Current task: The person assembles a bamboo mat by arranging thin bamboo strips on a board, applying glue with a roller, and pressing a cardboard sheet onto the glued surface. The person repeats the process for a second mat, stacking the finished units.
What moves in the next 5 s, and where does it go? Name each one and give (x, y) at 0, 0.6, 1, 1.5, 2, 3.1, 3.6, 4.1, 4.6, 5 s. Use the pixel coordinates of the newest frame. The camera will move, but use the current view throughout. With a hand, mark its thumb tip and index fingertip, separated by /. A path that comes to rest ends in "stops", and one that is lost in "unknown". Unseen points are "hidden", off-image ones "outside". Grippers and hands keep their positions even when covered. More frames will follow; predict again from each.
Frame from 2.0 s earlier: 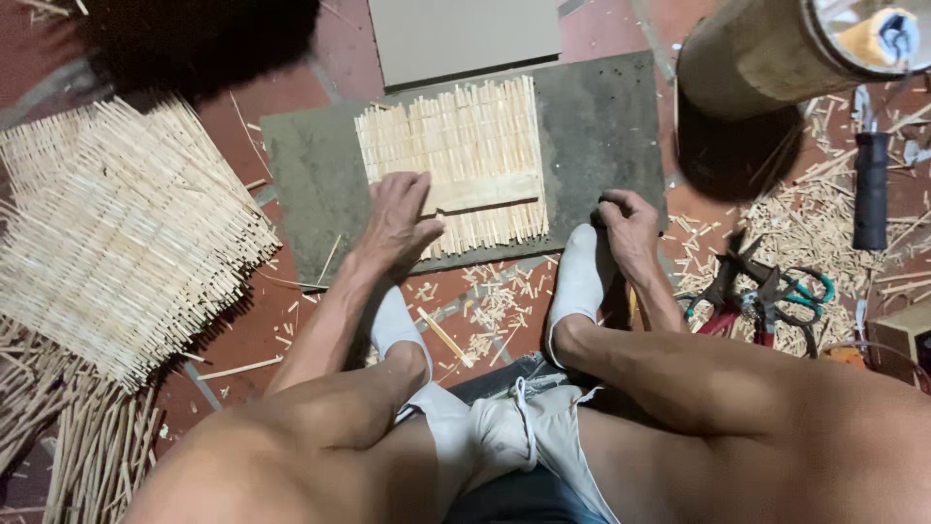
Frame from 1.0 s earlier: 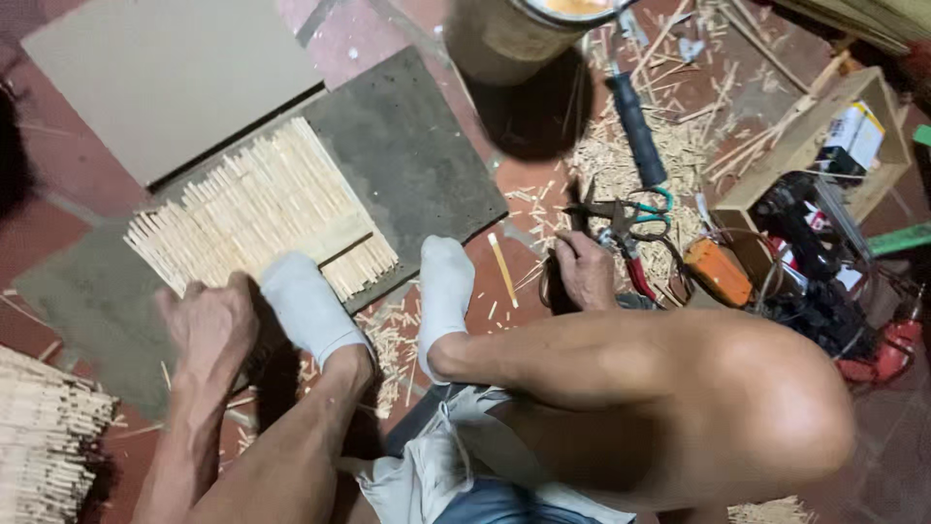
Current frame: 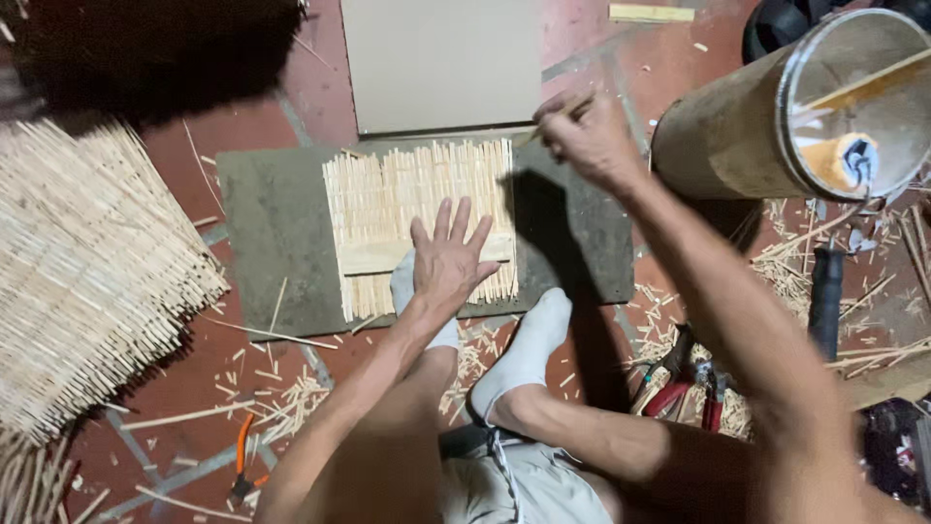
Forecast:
thin bamboo stick tool: (553, 121) (522, 164) (501, 161) (497, 166) (470, 168) (438, 167) (442, 162) (401, 164) (384, 162) (377, 163)
left hand: (497, 268)/(488, 215) (490, 273)/(481, 218) (490, 271)/(478, 220) (489, 271)/(478, 221) (484, 270)/(466, 242) (461, 261)/(458, 266) (461, 263)/(458, 265) (455, 265)/(446, 267) (465, 262)/(461, 253) (468, 242)/(463, 210)
right hand: (543, 111)/(538, 119) (515, 165)/(512, 163) (497, 157)/(491, 153) (487, 162)/(483, 164) (461, 165)/(458, 163) (427, 160)/(427, 162) (430, 158)/(426, 156) (389, 162)/(387, 162) (374, 160)/(371, 163) (366, 163)/(365, 163)

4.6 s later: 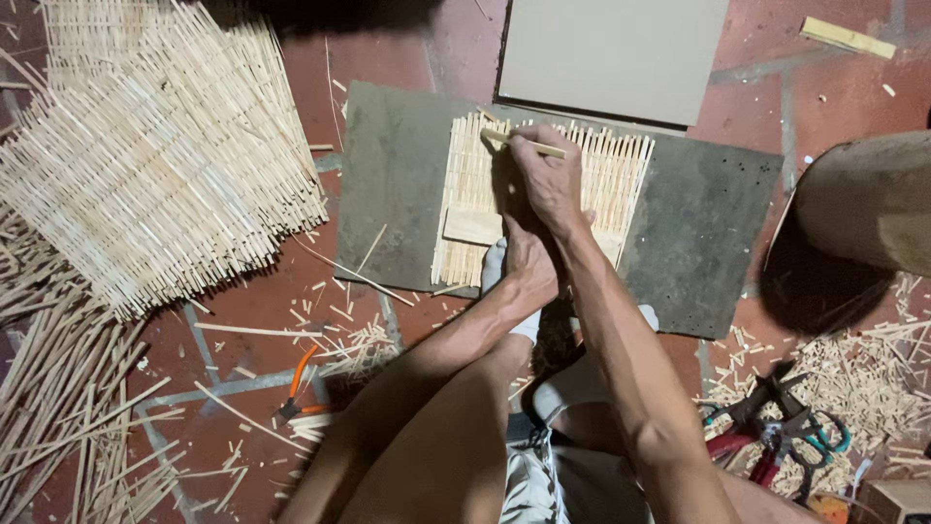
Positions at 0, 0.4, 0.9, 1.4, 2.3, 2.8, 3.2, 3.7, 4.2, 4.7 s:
thin bamboo stick tool: (524, 143) (514, 141) (586, 153) (565, 165) (668, 186) (643, 170) (643, 170) (637, 228) (664, 292) (624, 298)
left hand: (563, 264)/(558, 253) (577, 247)/(581, 212) (558, 266)/(553, 250) (555, 274)/(547, 254) (584, 289)/(592, 230) (586, 286)/(593, 225) (588, 285)/(596, 224) (565, 252)/(572, 225) (555, 266)/(554, 259) (539, 276)/(564, 240)
right hand: (520, 140)/(513, 141) (510, 140)/(506, 139) (578, 145)/(568, 142) (557, 162)/(550, 160) (662, 180)/(657, 179) (638, 168)/(633, 166) (636, 168)/(630, 164) (639, 220)/(631, 217) (647, 286)/(637, 291) (613, 293)/(607, 297)

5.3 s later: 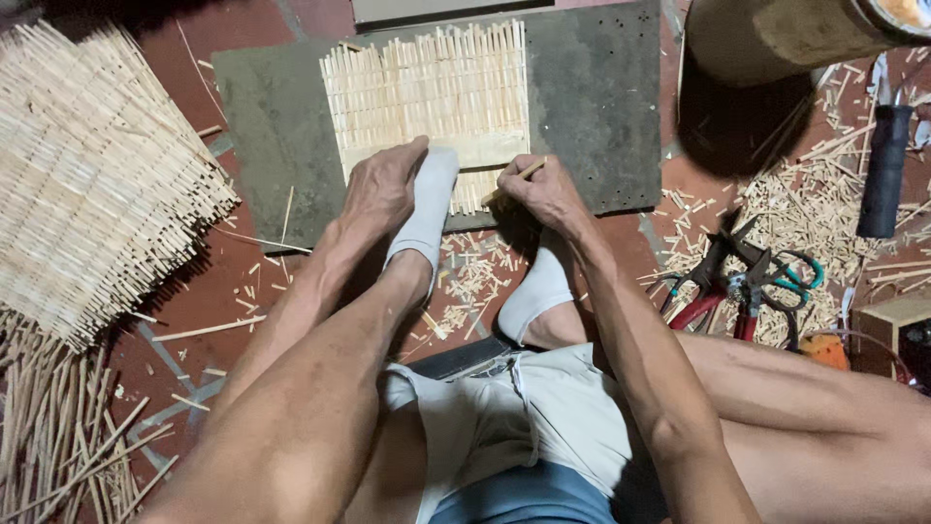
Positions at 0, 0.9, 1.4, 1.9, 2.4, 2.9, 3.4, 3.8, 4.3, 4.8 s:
thin bamboo stick tool: (514, 182) (535, 133) (504, 139) (492, 185) (489, 177) (448, 184) (446, 186) (434, 189) (437, 181) (410, 193)
left hand: (416, 167)/(425, 147) (415, 154)/(420, 161) (418, 158)/(420, 166) (383, 186)/(400, 149) (380, 170)/(394, 153) (383, 167)/(398, 154) (381, 164)/(388, 166) (383, 153)/(386, 162) (364, 158)/(398, 145) (364, 160)/(403, 137)
right hand: (503, 180)/(504, 185) (512, 123)/(510, 130) (489, 132)/(486, 132) (475, 185)/(478, 191) (466, 178)/(469, 184) (433, 184)/(435, 190) (430, 184)/(431, 190) (420, 186)/(423, 192) (417, 181)/(418, 187) (392, 193)/(395, 200)

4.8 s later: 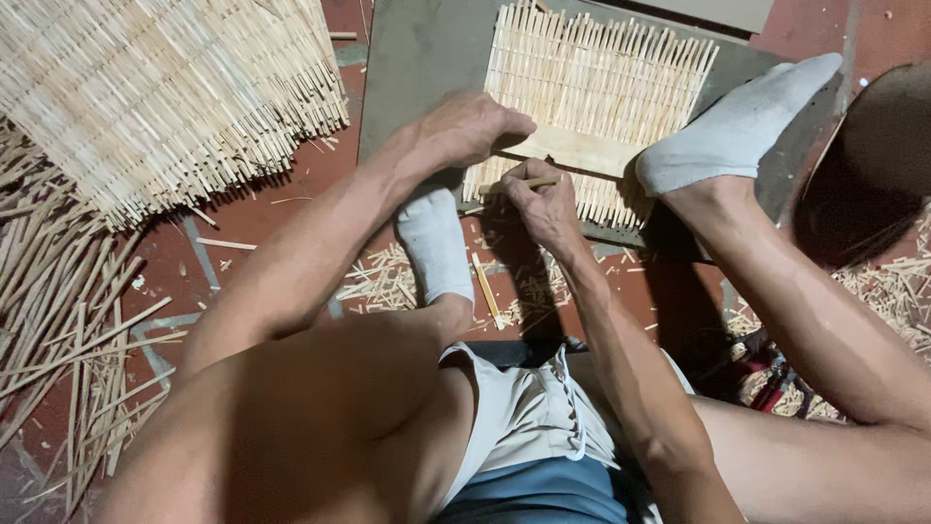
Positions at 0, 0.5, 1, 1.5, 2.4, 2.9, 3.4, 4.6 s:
flat notched wooden slat: (566, 148) (566, 148) (579, 150) (546, 127) (394, 97) stops
thin bamboo stick tool: (518, 185) (576, 174) (642, 239) (700, 296) stops
left hand: (484, 134)/(533, 126) (505, 137)/(509, 141) (537, 131)/(542, 125) (496, 154)/(491, 127) (393, 165)/(384, 151) (433, 211)/(434, 198) (433, 213)/(434, 202) (454, 211)/(456, 206)
right hand: (507, 182)/(504, 188) (567, 170)/(562, 175) (675, 251)/(684, 246) (752, 285)/(768, 278) outside outside outside outside

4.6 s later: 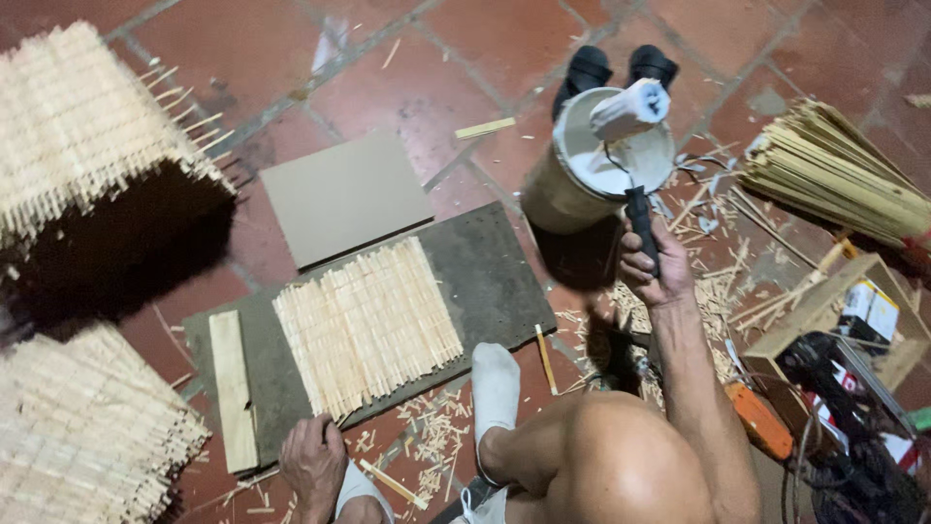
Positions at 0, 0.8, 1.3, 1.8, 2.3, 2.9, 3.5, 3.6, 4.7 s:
orange paint roller with black handle: (628, 175) (361, 173) (359, 172) (378, 176) (444, 158) (363, 136) (291, 130) (334, 113) (424, 109)
left hand: (328, 424)/(328, 419) (323, 416)/(316, 410) (335, 382)/(306, 364) (341, 386)/(318, 369) (338, 388)/(318, 370) (333, 385)/(315, 369) (318, 279)/(306, 264) (321, 279)/(310, 265) (316, 283)/(312, 276)
right hand: (659, 218)/(630, 221) (407, 177)/(402, 160) (399, 163)/(390, 156) (416, 174)/(408, 164) (481, 156)/(470, 142) (396, 131)/(392, 120) (314, 127)/(306, 121) (361, 111)/(353, 100) (448, 125)/(455, 113)

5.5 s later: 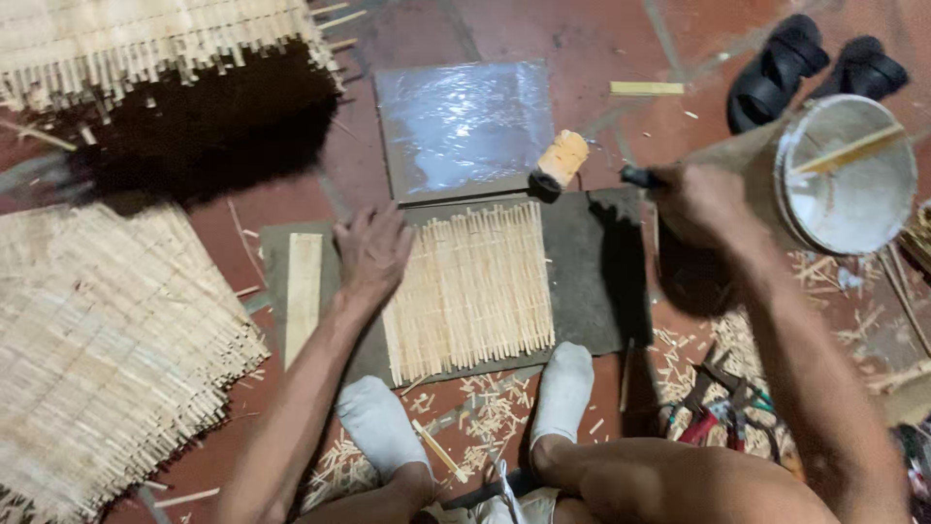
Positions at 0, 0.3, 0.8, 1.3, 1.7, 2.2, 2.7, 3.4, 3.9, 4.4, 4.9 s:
orange paint roller with black handle: (611, 169) (522, 134) (498, 143) (529, 139) (526, 143) (532, 86) (439, 170) (473, 215) (523, 193) (556, 191) (570, 166)
left hand: (410, 235)/(401, 216) (426, 263)/(409, 236) (427, 271)/(412, 244) (425, 273)/(413, 246) (421, 277)/(412, 250) (425, 266)/(416, 239) (421, 265)/(419, 237) (426, 266)/(418, 239) (423, 268)/(415, 243) (419, 272)/(413, 246) (417, 275)/(411, 249)
right hand: (656, 195)/(647, 174) (566, 136)/(547, 118) (552, 140)/(541, 128) (574, 145)/(557, 125) (570, 140)/(558, 132) (576, 107)/(569, 90) (458, 220)/(450, 182) (485, 257)/(482, 221) (531, 234)/(531, 200) (563, 228)/(566, 200) (585, 208)/(587, 183)

